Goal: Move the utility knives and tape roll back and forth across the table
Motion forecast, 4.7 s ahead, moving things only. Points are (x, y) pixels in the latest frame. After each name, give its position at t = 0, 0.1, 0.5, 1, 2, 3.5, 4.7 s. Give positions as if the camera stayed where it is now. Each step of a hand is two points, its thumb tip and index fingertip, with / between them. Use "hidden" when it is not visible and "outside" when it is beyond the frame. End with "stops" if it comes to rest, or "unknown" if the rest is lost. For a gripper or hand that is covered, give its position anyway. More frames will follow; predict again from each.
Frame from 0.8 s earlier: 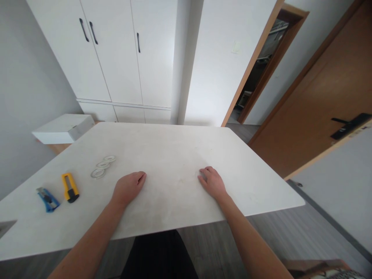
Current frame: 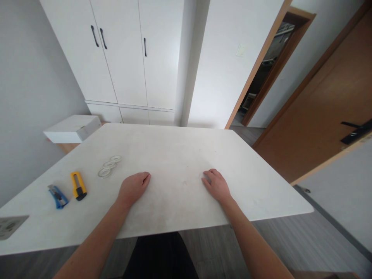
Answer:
right hand: (204, 178)/(203, 174) (205, 178)/(203, 174) (204, 178)/(203, 174) (204, 178)/(203, 174) (204, 178)/(203, 174) (122, 159)/(108, 157) (111, 172)/(104, 168)

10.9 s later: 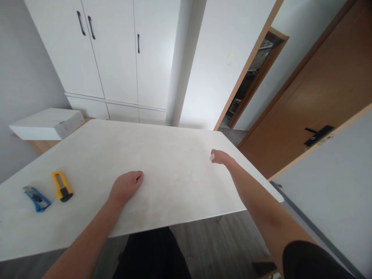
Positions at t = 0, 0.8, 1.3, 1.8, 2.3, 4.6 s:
yellow utility knife: (62, 186) (62, 186) (59, 182) (105, 159) (184, 172) (221, 170)
blue utility knife: (37, 199) (37, 199) (37, 199) (37, 199) (37, 199) (112, 165)
right hand: (213, 163)/(210, 155) (198, 155)/(200, 150) (55, 191)/(64, 184) (108, 164)/(114, 165) (194, 175)/(191, 173) (127, 170)/(128, 168)

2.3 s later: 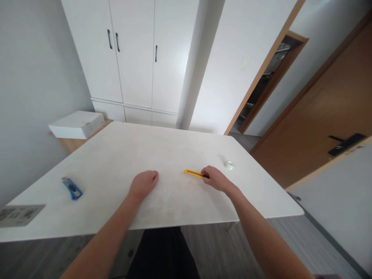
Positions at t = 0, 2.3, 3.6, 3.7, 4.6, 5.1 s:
yellow utility knife: (196, 174) (233, 175) stops
blue utility knife: (72, 188) (134, 163) (238, 181) stops
right hand: (206, 178)/(203, 176) (145, 168)/(146, 167) (182, 185)/(181, 178) stops

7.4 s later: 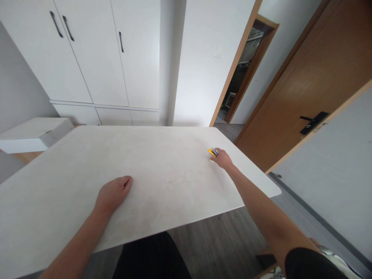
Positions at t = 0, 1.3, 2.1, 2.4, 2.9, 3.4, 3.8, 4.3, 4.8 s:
small clear tape rolls: (212, 157) (68, 184) (77, 180) (86, 176) (82, 179) (79, 183) stops
yellow utility knife: (212, 153) (69, 178) (83, 164) (41, 193) (47, 197) stops
blue utility knife: (215, 151) (70, 172) (85, 162) (38, 182) (17, 214) stops
right hand: (211, 158)/(214, 151) (68, 189)/(84, 177) (83, 168)/(95, 163) (40, 196)/(47, 184) (71, 183)/(68, 184) (93, 171)/(87, 169) (163, 172)/(157, 169) (190, 173)/(189, 172) (190, 173)/(188, 172)

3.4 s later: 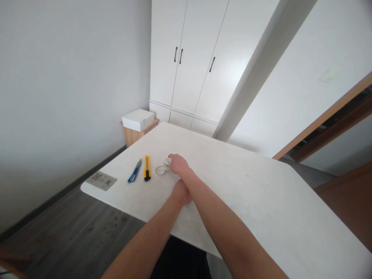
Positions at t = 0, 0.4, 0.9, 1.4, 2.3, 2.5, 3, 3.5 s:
right hand: (173, 162)/(169, 158) (228, 192)/(220, 186) (256, 209)/(253, 206) stops

